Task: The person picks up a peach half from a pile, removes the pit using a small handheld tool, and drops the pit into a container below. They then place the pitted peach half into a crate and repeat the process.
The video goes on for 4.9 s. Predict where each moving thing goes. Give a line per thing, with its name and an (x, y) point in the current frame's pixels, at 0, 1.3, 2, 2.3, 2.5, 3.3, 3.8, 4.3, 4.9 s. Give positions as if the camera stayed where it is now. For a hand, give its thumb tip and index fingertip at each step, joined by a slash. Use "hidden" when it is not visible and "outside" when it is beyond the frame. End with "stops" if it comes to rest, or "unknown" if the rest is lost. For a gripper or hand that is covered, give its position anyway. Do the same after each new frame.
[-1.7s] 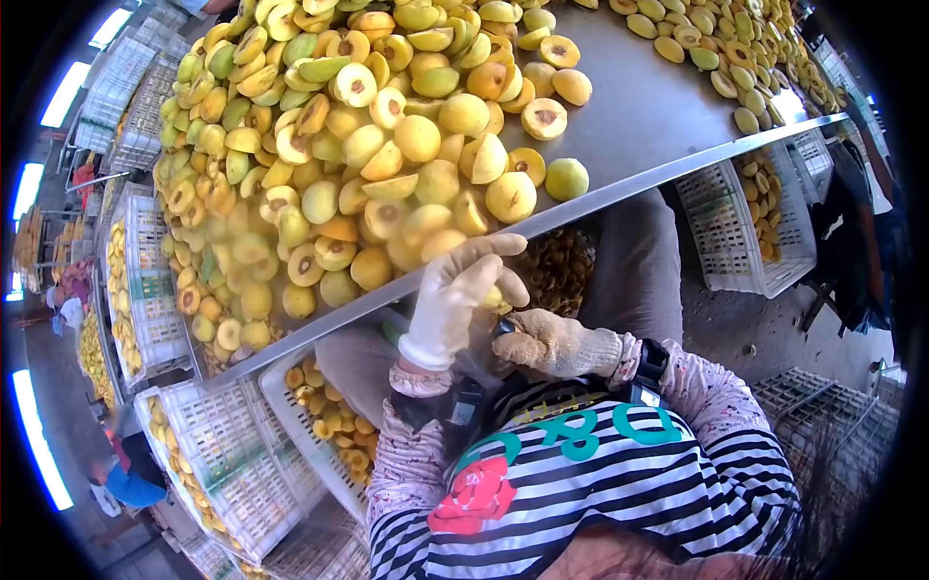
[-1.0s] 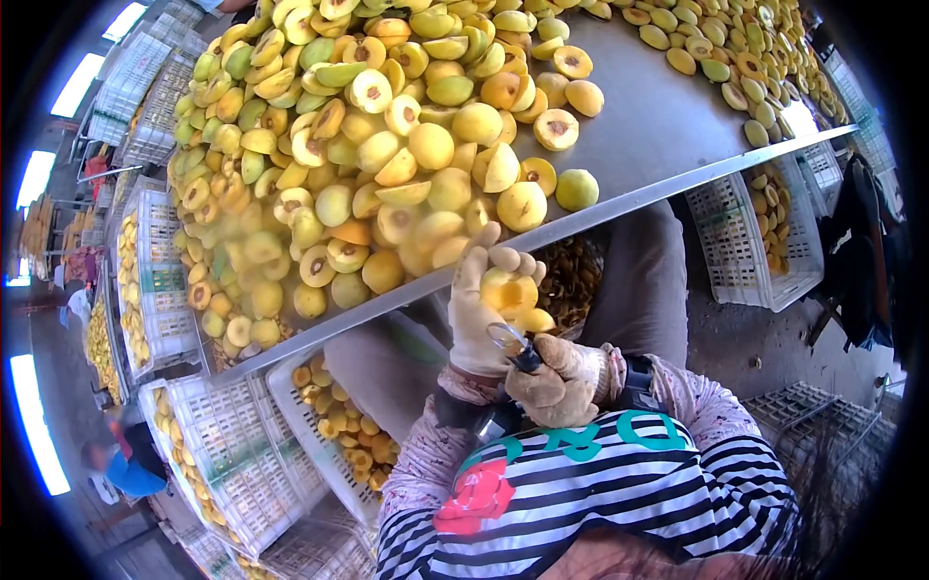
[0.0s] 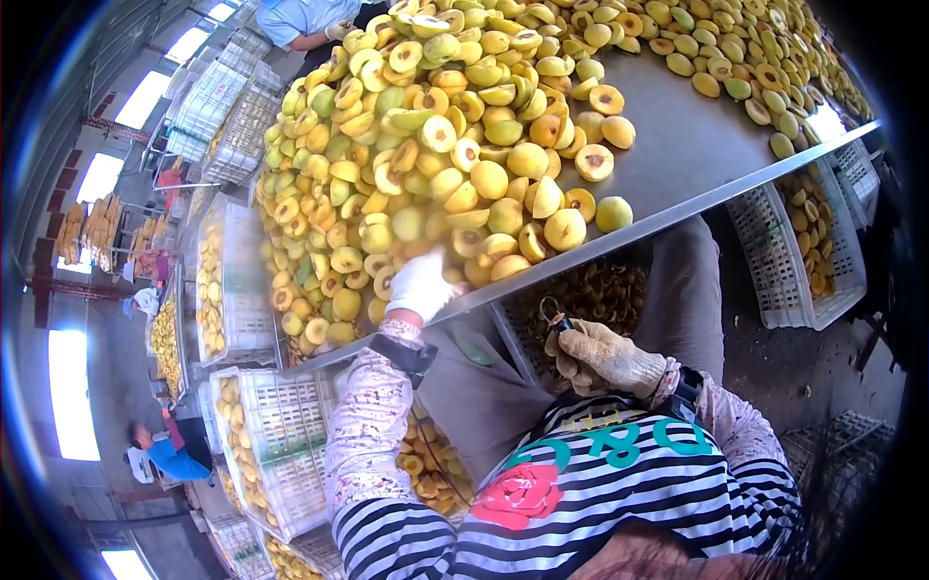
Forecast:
metal loop pitting tool: (557, 318) (528, 320) (549, 332) (544, 337) (548, 315) (535, 321) (545, 329) (542, 338) (547, 339)
yellow peach half: hidden (512, 300) (536, 312) (532, 306) (530, 302) (517, 301) (528, 307) (528, 317) (534, 312)
left hand: (458, 285)/(439, 259) (487, 271)/(517, 273) (531, 285)/(540, 291) (532, 284)/(533, 302) (508, 286)/(531, 270) (491, 301)/(514, 274) (503, 285)/(533, 285) (500, 295)/(532, 296) (512, 289)/(527, 265)
right hand: (563, 336)/(559, 352) (519, 338)/(527, 336) (537, 349)/(544, 342) (533, 352)/(544, 352) (538, 337)/(542, 351) (523, 340)/(521, 334) (528, 347)/(531, 338) (525, 355)/(529, 344) (537, 356)/(550, 386)

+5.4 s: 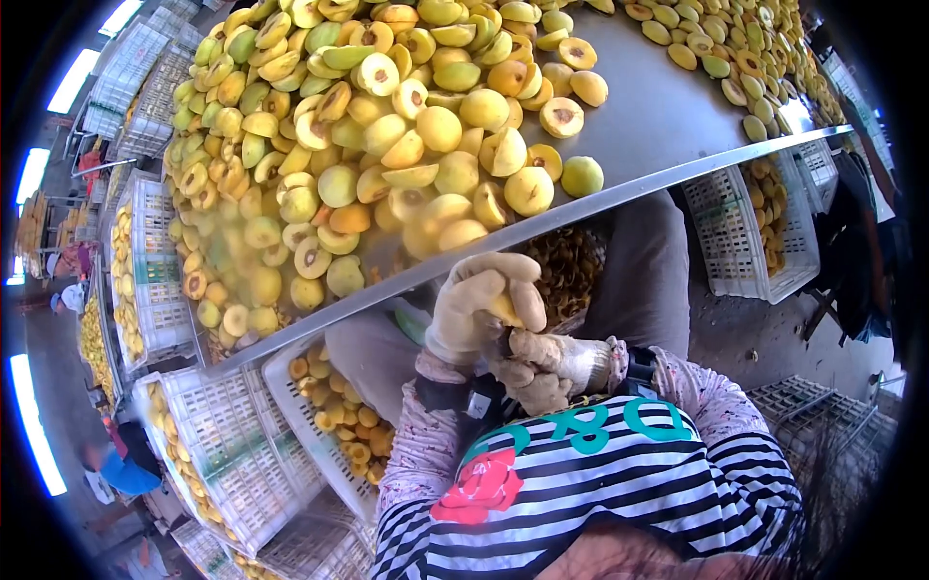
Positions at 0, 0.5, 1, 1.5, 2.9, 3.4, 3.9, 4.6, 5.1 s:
metal loop pitting tool: (504, 341) (486, 319) (520, 313) (513, 312) (496, 342) (504, 294) (547, 300) (484, 318) (493, 318)
yellow peach half: (338, 238) (338, 238) (349, 264) (483, 290) (498, 314) hidden hidden hidden hidden
greenish-yellow peach half: (344, 275) (344, 275) (344, 275) (344, 275) (344, 275) (344, 275) (368, 254) (457, 311) (473, 303)
left hand: (492, 274)/(532, 262) (326, 352)/(328, 333) (360, 260)/(332, 259) (425, 258)/(469, 253) (487, 269)/(505, 311) (348, 339)/(346, 332) (382, 244)/(364, 231) (421, 265)/(469, 258) (466, 273)/(491, 264)
right hand: (519, 335)/(529, 382) (493, 322)/(493, 351) (531, 336)/(522, 314) (509, 329)/(511, 340) (501, 336)/(521, 377) (515, 301)/(523, 341) (548, 322)/(554, 341) (472, 339)/(478, 336) (476, 342)/(479, 341)

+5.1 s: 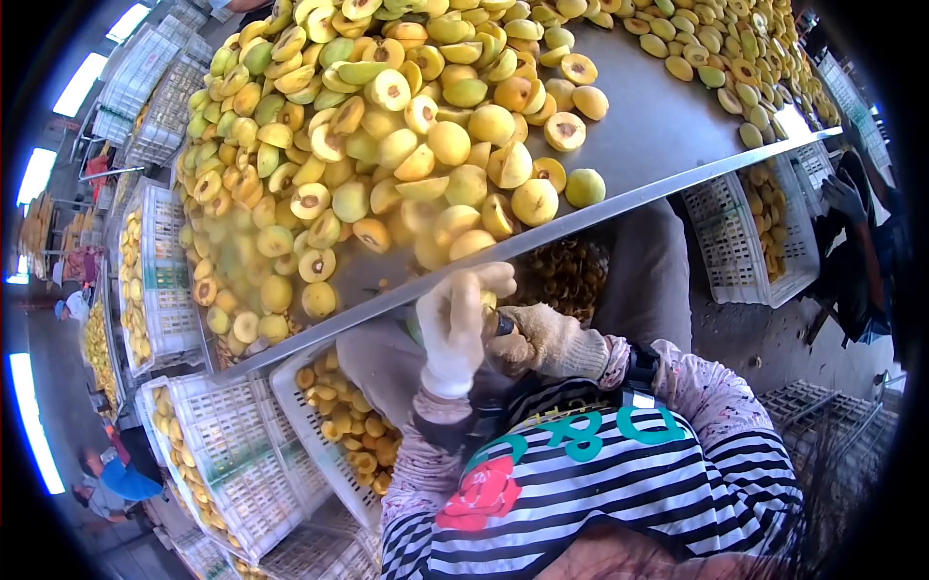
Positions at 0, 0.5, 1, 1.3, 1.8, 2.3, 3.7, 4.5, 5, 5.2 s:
metal loop pitting tool: (502, 323) (502, 333) (497, 342) (494, 348) (514, 320) (528, 283) (491, 280) (521, 315) (511, 296) (521, 290)
greenish-yellow peach half: (486, 302) (496, 306) (487, 312) (471, 325) (424, 349) (480, 344) (406, 402) hidden hidden hidden
yellow peach half with red pit: (316, 264) (316, 264) (316, 264) (316, 264) (316, 264) (316, 264) (316, 264) (379, 309) (488, 291) (481, 305)
left hand: (478, 278)/(501, 270) (488, 283)/(500, 268) (465, 283)/(505, 287) (452, 285)/(480, 290) (414, 323)/(421, 315) (458, 315)/(469, 304) (413, 386)/(419, 395) (359, 324)/(371, 266) (447, 280)/(481, 252) (455, 295)/(467, 273)
right hand: (486, 346)/(488, 346) (486, 349)/(500, 362) (519, 330)/(531, 378) (517, 339)/(526, 385) (549, 320)/(555, 371) (515, 325)/(511, 322) (492, 309)/(514, 345) (530, 349)/(518, 347) (512, 315)/(513, 348) (498, 325)/(508, 290)

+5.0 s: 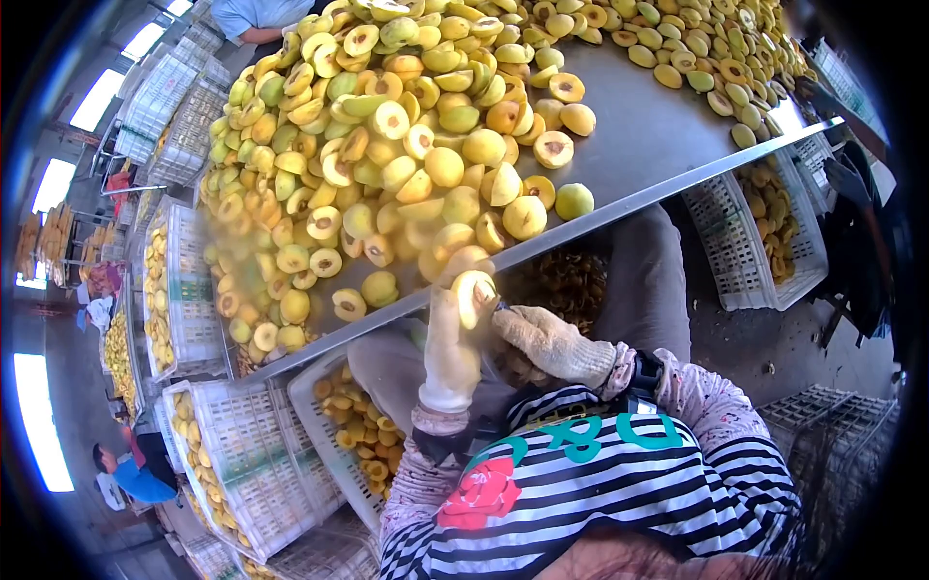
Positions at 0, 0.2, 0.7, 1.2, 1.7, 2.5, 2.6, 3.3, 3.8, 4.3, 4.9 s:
metal loop pitting tool: (496, 303) (503, 297) (509, 272) (480, 341) (486, 314) (496, 332) (499, 335) (491, 297) (499, 315) (476, 324) (495, 330)
yellow peach half with red pit: (472, 297) (468, 311) (475, 317) (431, 317) (462, 299) (478, 297) (484, 301) hidden hidden hidden hidden
greenish-yellow peach half: (379, 287) (379, 287) (379, 287) (379, 287) (379, 287) (379, 287) (379, 287) (379, 287) (378, 278) (454, 311) (477, 306)
left hand: (435, 288)/(468, 263) (444, 303)/(457, 283) (466, 311)/(490, 304) (395, 299)/(434, 279) (418, 281)/(456, 268) (452, 279)/(469, 255) (458, 272)/(478, 254) (376, 337)/(379, 328) (390, 270)/(377, 259) (410, 295)/(455, 281) (462, 281)/(484, 276)
right hand: (497, 320)/(500, 351) (481, 328)/(493, 297) (501, 291)/(502, 282) (482, 362)/(487, 365) (480, 338)/(478, 333) (496, 341)/(510, 368) (496, 346)/(511, 371) (506, 300)/(508, 339) (507, 332)/(515, 352) (473, 342)/(472, 342) (484, 350)/(485, 358)

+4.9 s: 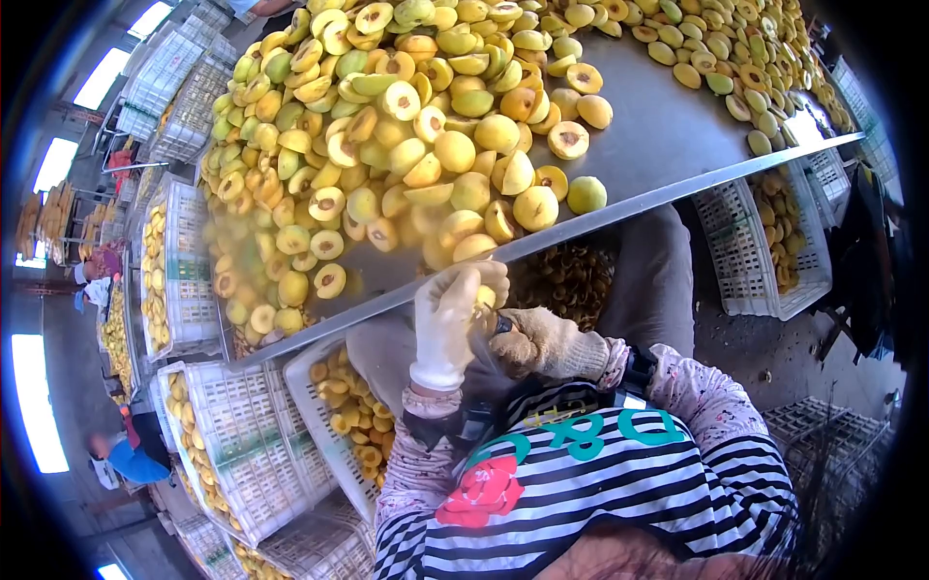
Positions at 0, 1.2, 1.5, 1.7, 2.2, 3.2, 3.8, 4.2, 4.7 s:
greenish-yellow peach half: (483, 299) (489, 298) (484, 283) (479, 303) (485, 311) (491, 317) (480, 318) hidden hidden
yellow peach half with red pit: (330, 280) (330, 280) (330, 280) (330, 280) (330, 280) (330, 280) (330, 280) (330, 280) (385, 299)
left hand: (470, 271)/(493, 268) (478, 269)/(498, 249) (469, 274)/(479, 244) (477, 278)/(497, 258) (491, 284)/(513, 282) (493, 288)/(512, 280) (453, 277)/(470, 261) (305, 339)/(299, 332) (395, 289)/(380, 272)
right hand: (489, 344)/(489, 351) (494, 341)/(497, 359) (483, 330)/(499, 354) (484, 341)/(494, 355) (488, 349)/(499, 379) (487, 359)/(503, 376) (529, 333)/(525, 375) (508, 343)/(505, 331) (490, 351)/(481, 341)

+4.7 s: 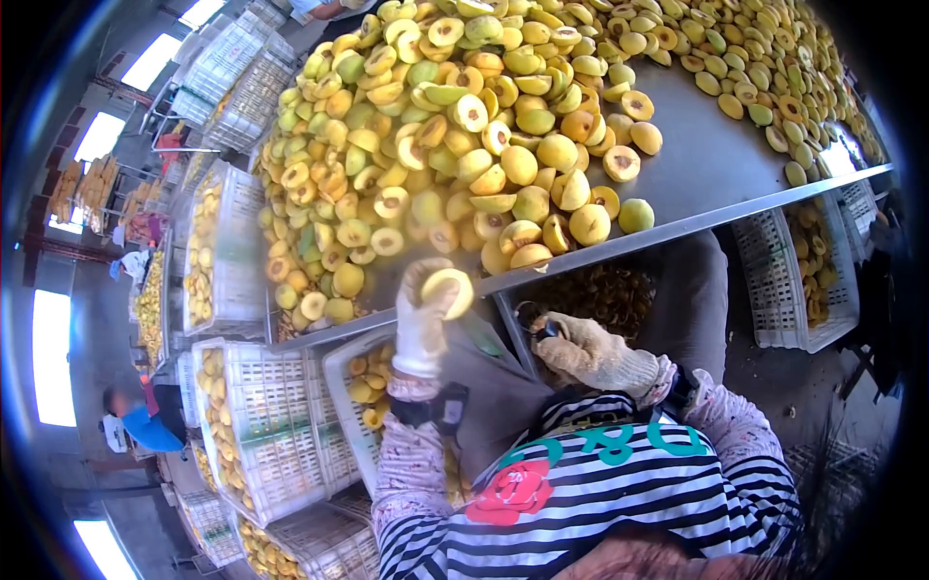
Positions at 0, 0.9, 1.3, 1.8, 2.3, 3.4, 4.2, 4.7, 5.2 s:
metal loop pitting tool: (541, 326) (527, 336) (547, 343) (581, 307) (562, 317) (527, 311) (557, 314) (536, 333) (524, 343)
yellow peach half with red pit: (447, 293) (515, 312) (548, 319) (499, 341) hidden hidden hidden hidden hidden
pale green peach half: (427, 207) (427, 207) (427, 207) (427, 207) (427, 219) (509, 298) (547, 281) (532, 301) (507, 310)
left hand: (457, 285)/(444, 268) (484, 284)/(517, 291) (523, 284)/(552, 317) (477, 306)/(504, 319) (439, 234)/(418, 228) (476, 274)/(503, 273) (526, 262)/(534, 232) (519, 285)/(537, 257) (497, 275)/(522, 260)
right hand: (543, 349)/(533, 341) (518, 347)/(533, 373) (555, 335)/(567, 379) (593, 323)/(599, 361) (561, 344)/(573, 359) (520, 331)/(520, 332) (545, 331)/(544, 346) (524, 350)/(520, 352) (537, 343)/(553, 380)

